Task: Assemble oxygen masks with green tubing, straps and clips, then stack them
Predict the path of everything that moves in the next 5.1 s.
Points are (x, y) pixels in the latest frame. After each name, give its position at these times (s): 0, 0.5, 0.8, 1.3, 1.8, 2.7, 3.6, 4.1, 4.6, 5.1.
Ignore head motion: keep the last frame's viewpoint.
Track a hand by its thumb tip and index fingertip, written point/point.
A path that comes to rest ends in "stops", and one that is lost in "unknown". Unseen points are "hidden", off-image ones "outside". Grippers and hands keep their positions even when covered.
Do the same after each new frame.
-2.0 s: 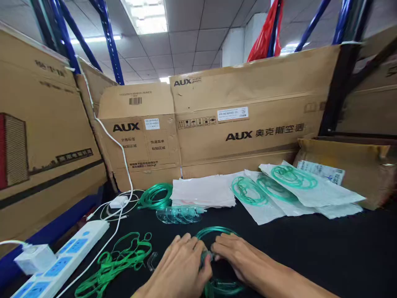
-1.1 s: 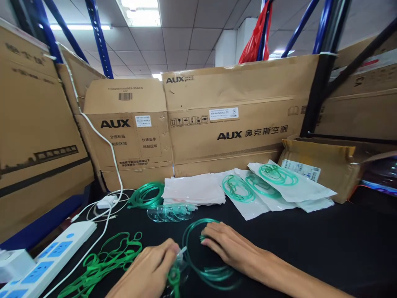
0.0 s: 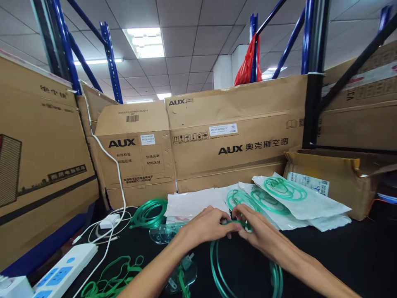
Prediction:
coiled green tubing: (245, 261) (207, 222) (159, 201) (150, 207) (150, 207) hidden hidden hidden hidden hidden
clear oxygen mask: (182, 274) (182, 274) (182, 274) (182, 274) (180, 274) (213, 240) (217, 248) (216, 248) (228, 237) (244, 212)
green elastic strap: (182, 281) (182, 281) (182, 281) (182, 281) (182, 281) (202, 254) (211, 269) (209, 274) (200, 266) (193, 284)
left hand: (241, 227)/(234, 232) (190, 197)/(192, 199) (150, 191)/(148, 197) (143, 199)/(138, 201) (170, 279)/(176, 260) (190, 258)/(198, 263) (201, 259)/(201, 267) (203, 259)/(204, 251) (201, 257)/(204, 265) (197, 254)/(204, 263)
right hand: (242, 228)/(233, 219) (215, 206)/(220, 212) (167, 191)/(167, 193) (165, 190)/(165, 187) (188, 261)/(182, 252) (208, 239)/(208, 235) (211, 243)/(209, 230) (209, 247)/(207, 236) (222, 234)/(222, 226) (238, 207)/(242, 207)

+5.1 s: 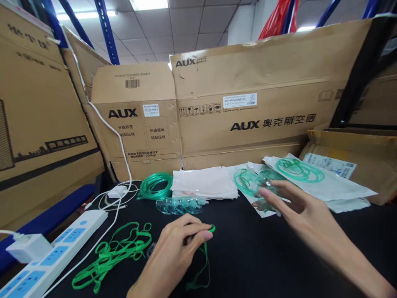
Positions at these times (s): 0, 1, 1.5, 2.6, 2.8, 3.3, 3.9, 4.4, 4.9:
clear oxygen mask: (263, 190) (234, 207) (198, 200) (195, 198) (197, 200) (197, 212) (197, 211) (200, 215) (201, 215)
green elastic strap: (203, 255) (125, 224) hidden hidden hidden hidden hidden hidden hidden
metal nose clip: hidden hidden hidden (198, 197) (197, 197) (192, 211) (193, 206) (196, 211) (190, 218)
left hand: (207, 228)/(214, 235) (126, 223)/(123, 212) (188, 203)/(191, 196) (187, 189)/(189, 190) (192, 191)/(195, 199) (188, 209)/(187, 204) (191, 210)/(192, 213) (193, 215)/(193, 213) (190, 224)/(194, 210)
right hand: (258, 185)/(259, 185) (226, 207)/(221, 194) (202, 199)/(198, 189) (203, 198)/(195, 188) (199, 203)/(193, 190) (196, 214)/(184, 196) (192, 211)/(181, 201) (196, 207)/(187, 213) (196, 226)/(197, 211)

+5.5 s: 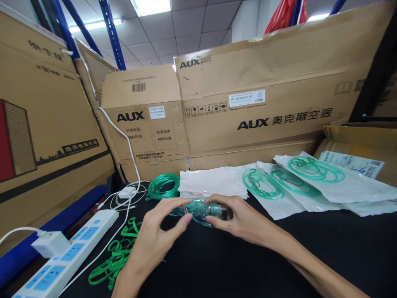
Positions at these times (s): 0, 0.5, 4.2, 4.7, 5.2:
clear oxygen mask: (206, 212) (215, 197) hidden hidden hidden
metal nose clip: (185, 210) (161, 255) hidden hidden hidden
white and clear plastic pouch: (332, 178) (332, 178) (332, 178) (341, 169) (353, 156)
coiled green tubing: (316, 170) (316, 170) (316, 170) (323, 156) (334, 137)
left hand: (187, 215)/(190, 204) (167, 259)/(169, 255) (326, 192)/(321, 205) unknown
right hand: (207, 217)/(202, 208) (215, 197)/(212, 190) unknown

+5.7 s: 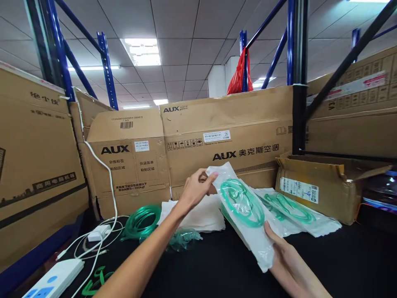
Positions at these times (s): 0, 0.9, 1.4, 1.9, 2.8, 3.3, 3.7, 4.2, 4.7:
white and clear plastic pouch: (242, 214) (226, 181) (194, 209) (193, 213) stops
coiled green tubing: (243, 203) (247, 220) (242, 245) (235, 278) (222, 289) (220, 289) (219, 289) (217, 289) (226, 294)
clear oxygen mask: (239, 199) (255, 226) (249, 243) (242, 263) (214, 272) (213, 281) (205, 296) outside (192, 279)
green elastic strap: hidden (257, 232) (249, 248) (240, 266) (219, 274) (216, 287) (214, 297) outside (193, 292)
left hand: (217, 173)/(214, 174) (201, 143)/(199, 150) (178, 196)/(173, 191) (201, 221)/(195, 209) (217, 275)/(218, 252) (220, 271)/(207, 296) (207, 282)/outside outside (198, 262)/(197, 275)
right hand: (259, 223)/(256, 213) (260, 237)/(255, 233) unknown

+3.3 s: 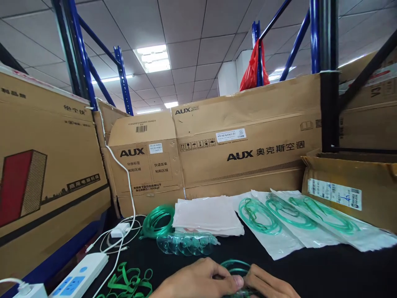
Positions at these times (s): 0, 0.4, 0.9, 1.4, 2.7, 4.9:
coiled green tubing: outside outside outside outside (261, 295) (162, 216)
clear oxygen mask: (236, 291) outside outside (213, 286) (209, 282) (209, 282)
green elastic strap: outside outside outside outside (209, 292) (209, 292)
left hand: (242, 281)/outside (228, 291)/outside outside (217, 268)/(217, 282) (262, 297)/(244, 283) (154, 207)/(147, 208)

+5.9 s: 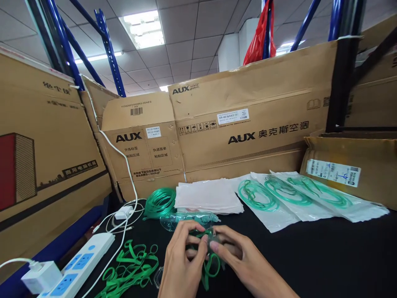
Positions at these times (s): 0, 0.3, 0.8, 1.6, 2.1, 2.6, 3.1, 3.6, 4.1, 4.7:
clear oxygen mask: (212, 247) (220, 236) (238, 233) (242, 231) (231, 244) (233, 233) (238, 233) (231, 246) (248, 234) (240, 250)
green elastic strap: (210, 265) (216, 247) (213, 243) (223, 243) (217, 253) (222, 247) (224, 251) (222, 250) (230, 260) (223, 270)
left hand: (206, 234)/(206, 236) (216, 249)/(217, 249) (202, 245)/(206, 255) (210, 244)/(215, 246) (213, 247)/(212, 233) (216, 246)/(212, 262) (211, 245)/(212, 253) (216, 247)/(218, 253) (227, 273)/(224, 252) (223, 278)/(227, 281)
right hand: (209, 242)/(204, 237) (214, 233)/(212, 229) (227, 228)/(224, 224) (235, 227)/(231, 215) (225, 251)/(214, 231) (224, 238)/(218, 220) (230, 233)/(226, 219) (225, 250)/(218, 232) (238, 220)/(242, 228) (229, 237)/(237, 250)

